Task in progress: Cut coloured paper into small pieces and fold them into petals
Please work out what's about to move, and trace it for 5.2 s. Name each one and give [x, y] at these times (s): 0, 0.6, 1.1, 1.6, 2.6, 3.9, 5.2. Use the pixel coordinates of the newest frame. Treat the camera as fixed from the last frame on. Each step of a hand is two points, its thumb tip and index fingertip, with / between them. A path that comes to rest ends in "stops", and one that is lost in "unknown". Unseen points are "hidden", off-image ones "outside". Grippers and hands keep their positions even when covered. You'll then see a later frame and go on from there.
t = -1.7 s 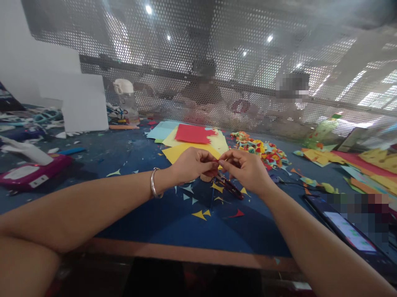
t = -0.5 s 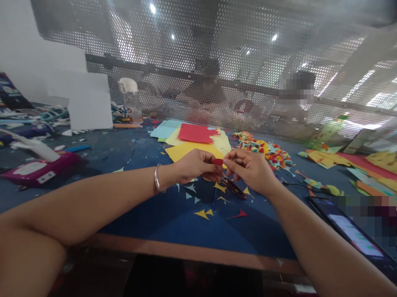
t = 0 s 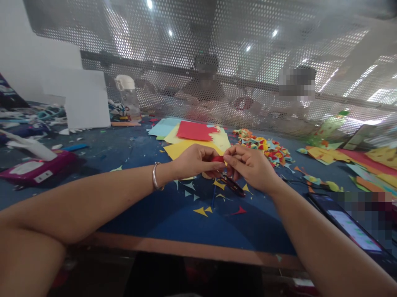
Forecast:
small red paper piece: [219, 158] [217, 157] [218, 157] [221, 159] [217, 172] [207, 192] [206, 191]
small yellow paper circle: hidden hidden hidden hidden hidden [183, 167] [196, 166]
left hand: [226, 168]/[220, 168] [226, 165]/[216, 167] [227, 164]/[217, 168] [224, 165]/[216, 172] [215, 162]/[213, 165] [195, 158]/[194, 158] [199, 168]/[194, 163]
right hand: [221, 156]/[225, 162] [222, 156]/[224, 164] [223, 157]/[224, 164] [222, 156]/[225, 164] [220, 169]/[224, 176] [213, 187]/[215, 193] [210, 188]/[214, 191]

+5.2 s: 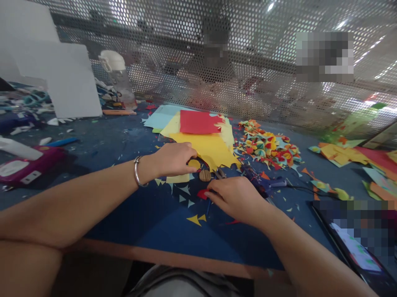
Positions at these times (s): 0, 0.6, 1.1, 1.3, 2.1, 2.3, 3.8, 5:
small red paper piece: [202, 195] [209, 183] hidden hidden hidden hidden hidden [217, 171]
small yellow paper circle: [194, 165] [201, 161] [208, 173] [210, 170] [216, 168] [216, 167] [213, 171] [213, 164]
left hand: [196, 169]/[192, 162] [206, 167]/[204, 160] [217, 173]/[209, 170] [210, 175]/[213, 173] [216, 174]/[214, 175] [216, 173]/[214, 174] [209, 181]/[212, 167] [214, 168]/[214, 164]
right hand: [206, 193]/[211, 194] [208, 186]/[207, 181] [217, 178]/[211, 174] [218, 177]/[214, 179] [220, 172]/[221, 176] [220, 172]/[222, 173] [218, 179]/[221, 181] [222, 171]/[222, 173]

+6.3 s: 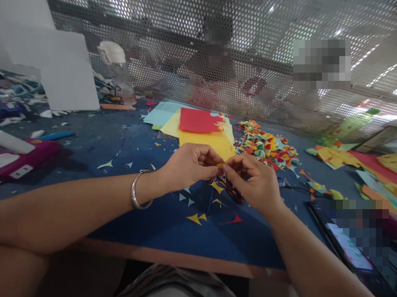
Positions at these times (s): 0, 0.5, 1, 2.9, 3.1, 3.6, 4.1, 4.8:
small yellow paper circle: [221, 166] [219, 167] [225, 164] [226, 207] [226, 206] [220, 194] [221, 184] [219, 175]
black smartphone: [347, 244] [347, 244] [347, 244] [347, 244] [352, 250] hidden hidden [239, 235]
left hand: [228, 176]/[221, 166] [224, 173]/[220, 169] [228, 172]/[222, 164] [223, 212]/[224, 210] [223, 211]/[224, 209] [219, 199]/[219, 198] [220, 189]/[222, 185] [220, 181]/[219, 174]
right hand: [225, 167]/[226, 170] [223, 168]/[224, 170] [227, 167]/[231, 171] [346, 261]/[387, 267] [338, 257]/[376, 263] unknown

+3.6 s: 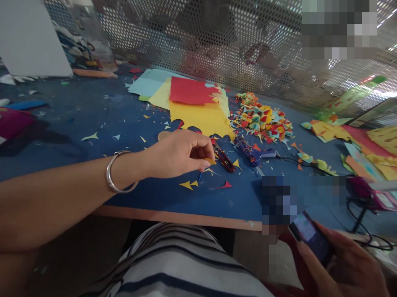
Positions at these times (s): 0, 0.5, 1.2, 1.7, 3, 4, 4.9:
small yellow paper circle: [211, 162] [212, 153] [210, 144] [208, 140] [207, 139] [206, 140] [205, 136]
left hand: [209, 167]/[209, 165] [211, 158]/[213, 154] [211, 150]/[211, 144] [211, 146]/[209, 139] [208, 145]/[206, 139] [208, 145]/[205, 140] [203, 142]/[206, 135]

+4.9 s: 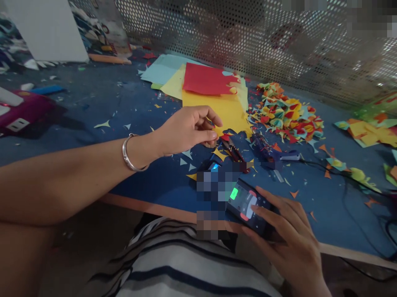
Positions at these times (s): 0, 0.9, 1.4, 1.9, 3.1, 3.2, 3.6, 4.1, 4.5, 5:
small yellow paper circle: [218, 131] [220, 136] [216, 131] [218, 134] [218, 137] stops
black smartphone: [238, 198] [238, 197] [237, 196] [238, 198] [237, 197] [237, 198] [237, 199] [229, 193] stops
left hand: [216, 137]/[220, 129] [218, 134]/[221, 134] [213, 134]/[215, 132] [214, 133]/[218, 133] [216, 137]/[218, 137] [216, 138]/[217, 137] [215, 138]/[217, 137] [215, 139]/[218, 137] stops
right hand: [249, 220]/[253, 210] [249, 220]/[252, 209] [251, 219]/[253, 209] [251, 219]/[252, 209] [246, 220]/[258, 199] [247, 220]/[260, 199] [246, 222]/[256, 200] [219, 223]/[228, 189] [227, 219]/[234, 191] [225, 216]/[233, 189]

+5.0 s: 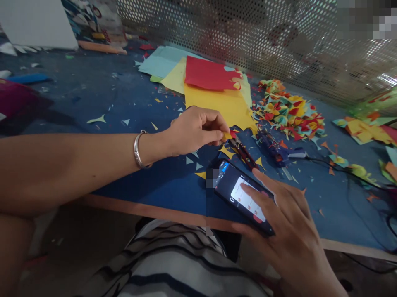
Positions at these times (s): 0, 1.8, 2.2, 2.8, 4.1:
small yellow paper circle: [227, 136] [227, 133] [226, 142] [232, 146] [241, 151]
black smartphone: [244, 196] hidden [337, 207] [341, 207] [341, 207]
left hand: [223, 136]/[227, 136] [223, 134]/[226, 132] [224, 141]/[230, 141] [234, 141]/[233, 141] [242, 149]/[237, 145]

